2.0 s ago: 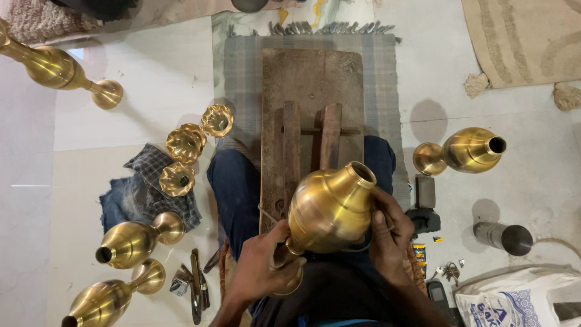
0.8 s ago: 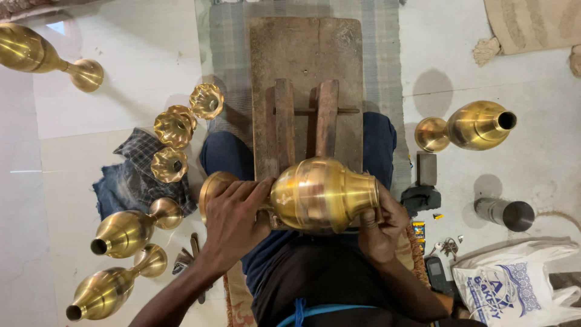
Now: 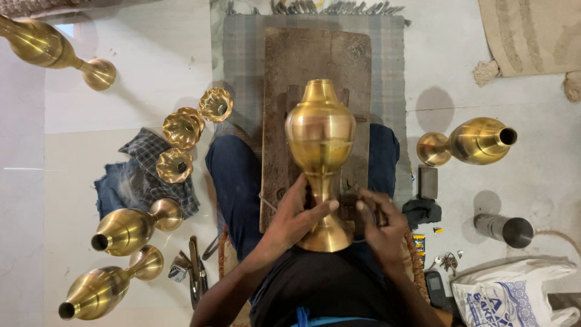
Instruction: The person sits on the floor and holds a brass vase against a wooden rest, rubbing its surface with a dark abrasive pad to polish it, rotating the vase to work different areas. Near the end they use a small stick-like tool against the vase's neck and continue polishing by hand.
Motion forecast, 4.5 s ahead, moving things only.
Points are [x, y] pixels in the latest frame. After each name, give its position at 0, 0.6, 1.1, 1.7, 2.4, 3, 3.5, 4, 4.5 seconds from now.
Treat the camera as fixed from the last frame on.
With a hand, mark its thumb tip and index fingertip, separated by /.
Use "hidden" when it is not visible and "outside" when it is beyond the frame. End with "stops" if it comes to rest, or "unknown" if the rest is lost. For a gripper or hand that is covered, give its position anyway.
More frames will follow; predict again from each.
brass vase: [320, 154] [332, 140] [332, 140] [320, 157] [328, 155] [327, 143] [331, 131] [335, 138] [336, 142]
grey cord loop: [267, 202] [316, 230] [352, 252] [325, 184] [331, 176] stops
wood-handled pointed tool: [335, 198] [287, 186] hidden hidden hidden hidden hidden [299, 194] hidden
left hand: [334, 207]/[327, 177] [303, 170]/[305, 164] [279, 213]/[283, 201] [297, 245]/[289, 223] [292, 231]/[302, 211] [294, 224]/[295, 203] [357, 238]/[352, 204] [295, 188]/[297, 180] [276, 171]/[275, 151]
right hand: [360, 205]/[362, 191] [357, 207]/[369, 173] [374, 266]/[373, 259] [370, 172]/[361, 165] [400, 118]/[387, 116] [407, 181]/[415, 163] [353, 219]/[356, 212] [356, 212]/[358, 206] [403, 185]/[403, 190]

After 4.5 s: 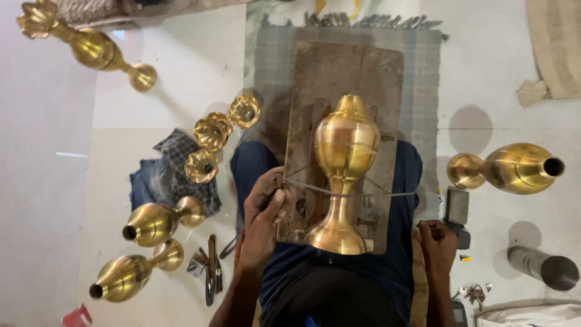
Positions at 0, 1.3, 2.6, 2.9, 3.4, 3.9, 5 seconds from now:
brass vase: [345, 166] [342, 180] [343, 177] [345, 173] [340, 177] [335, 181] [336, 171]
brass vase: [510, 169] [510, 169] [531, 174] stops
grey cord loop: [343, 195] [343, 195] [343, 195] [343, 195] [347, 201] [342, 205] [332, 206]
wood-handled pointed tool: hidden hidden hidden hidden [296, 214] [286, 223] hidden
left hand: [283, 190]/[284, 170] [336, 212]/[334, 190] [335, 205]/[337, 194] [332, 203]/[331, 185] [315, 205]/[320, 192] [304, 215]/[314, 205] [309, 212]/[325, 180]
right hand: [419, 213]/[419, 216] [539, 180]/outside outside [554, 166]/outside [403, 198]/[405, 191] [418, 172]/[413, 170] [358, 251]/[358, 232]

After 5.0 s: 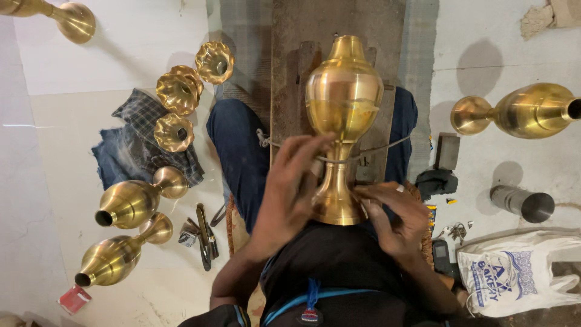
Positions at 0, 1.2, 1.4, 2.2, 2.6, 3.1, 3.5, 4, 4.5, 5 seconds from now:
brass vase: [342, 120] [335, 143] [334, 152] [337, 145] [337, 146] [200, 287] [194, 271] [290, 195] [302, 189] [309, 192]
wooden two-rail rest: [329, 118] [329, 118] [329, 118] [329, 118] [329, 118] [326, 122] [359, 122] [341, 180] stops
grey cord loop: [340, 161] [336, 175] [329, 209] [325, 233] [386, 142] [412, 168] stops
wood-handled pointed tool: hidden [412, 215] [366, 245] [390, 214] [402, 199] [371, 170] [350, 150] [315, 229] [484, 228] [450, 216]
left hand: [313, 170]/[331, 132] [382, 95]/[372, 45] [383, 102]/[374, 56] [383, 95]/[376, 53] [365, 63]/[370, 38] [78, 303]/[84, 260] [66, 306]/[66, 260] [192, 197]/[191, 165] [230, 181]/[233, 170] [233, 181]/[244, 174]
right hand: [364, 204]/[363, 184] [374, 191]/[400, 203] [344, 232]/[353, 247] [334, 273]/[343, 270] [383, 179]/[392, 184] [341, 162]/[347, 159] [339, 141]/[347, 148] [320, 260]/[313, 255] [465, 231]/[486, 207] [429, 214]/[432, 204]

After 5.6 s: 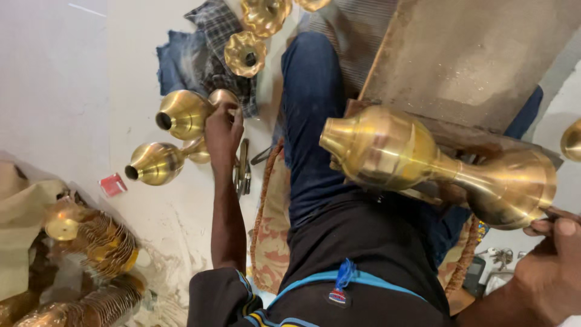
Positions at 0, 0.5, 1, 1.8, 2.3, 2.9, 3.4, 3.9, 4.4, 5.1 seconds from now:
wood-handled pointed tool: [561, 214] outside outside outside outside outside outside outside [555, 293] [560, 281]
dark grey cloth pad: [507, 205] [507, 205] [514, 209] [522, 266] [544, 255] [504, 269] [499, 270] [471, 283] [552, 282] [530, 234]
left hand: [241, 105]/[237, 101] [291, 161]/[290, 142] [310, 172]/[304, 163] outside outside [554, 287]/outside [540, 292]/outside [534, 319]/outside [544, 294]/[579, 291] [542, 282]/[568, 266]
right hand: [559, 232]/[557, 228] outside [560, 209]/outside outside outside outside outside outside outside outside

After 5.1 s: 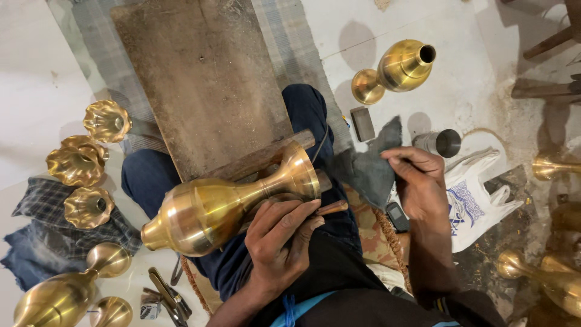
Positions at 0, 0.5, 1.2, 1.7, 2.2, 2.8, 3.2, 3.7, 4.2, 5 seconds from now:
wood-handled pointed tool: [325, 210] [363, 210] [368, 163] [403, 164] [352, 187] [349, 189] [351, 190] [353, 191] [356, 193] [363, 194]
dark grey cloth pad: [372, 168] [356, 182] [344, 167] [381, 135] [332, 172] [329, 175] [331, 173] [333, 170] [335, 170] [340, 168]
left hand: [323, 218]/[316, 199] [336, 214]/[348, 196] [161, 248]/[136, 241] [154, 234]/[138, 213] [155, 235]/[145, 212] [151, 247]/[149, 206] [136, 238]/[147, 202] [134, 234]/[146, 199] stops
right hand: [389, 160]/[386, 151] [371, 206]/[361, 189] [359, 167]/[363, 154] [381, 157]/[389, 157] [333, 186]/[340, 187] [328, 186]/[337, 192] [328, 187]/[341, 193] [330, 186]/[345, 194] [334, 187]/[347, 195] [338, 187]/[352, 191]

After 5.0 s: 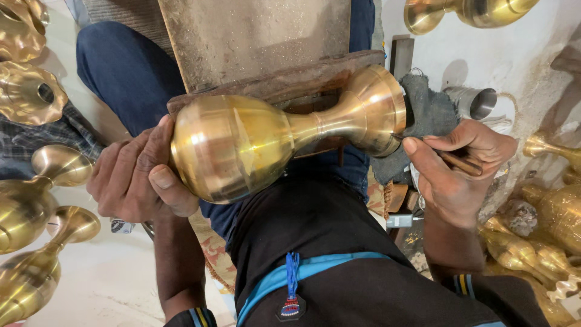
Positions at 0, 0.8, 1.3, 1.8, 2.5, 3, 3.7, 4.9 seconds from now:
left hand: [150, 165]/[159, 112] [155, 170]/[167, 105] [155, 157]/[173, 108] [217, 203]/[178, 114] [218, 198]/[172, 115] [208, 174]/[176, 103] [211, 173]/[171, 100] [183, 130]/[176, 125]
right hand: [412, 141]/[432, 151] [413, 149]/[434, 157] [414, 151]/[443, 160] [411, 145]/[430, 161] [411, 145]/[431, 163] [414, 144]/[431, 161] [412, 146]/[434, 162] [411, 148]/[428, 157]

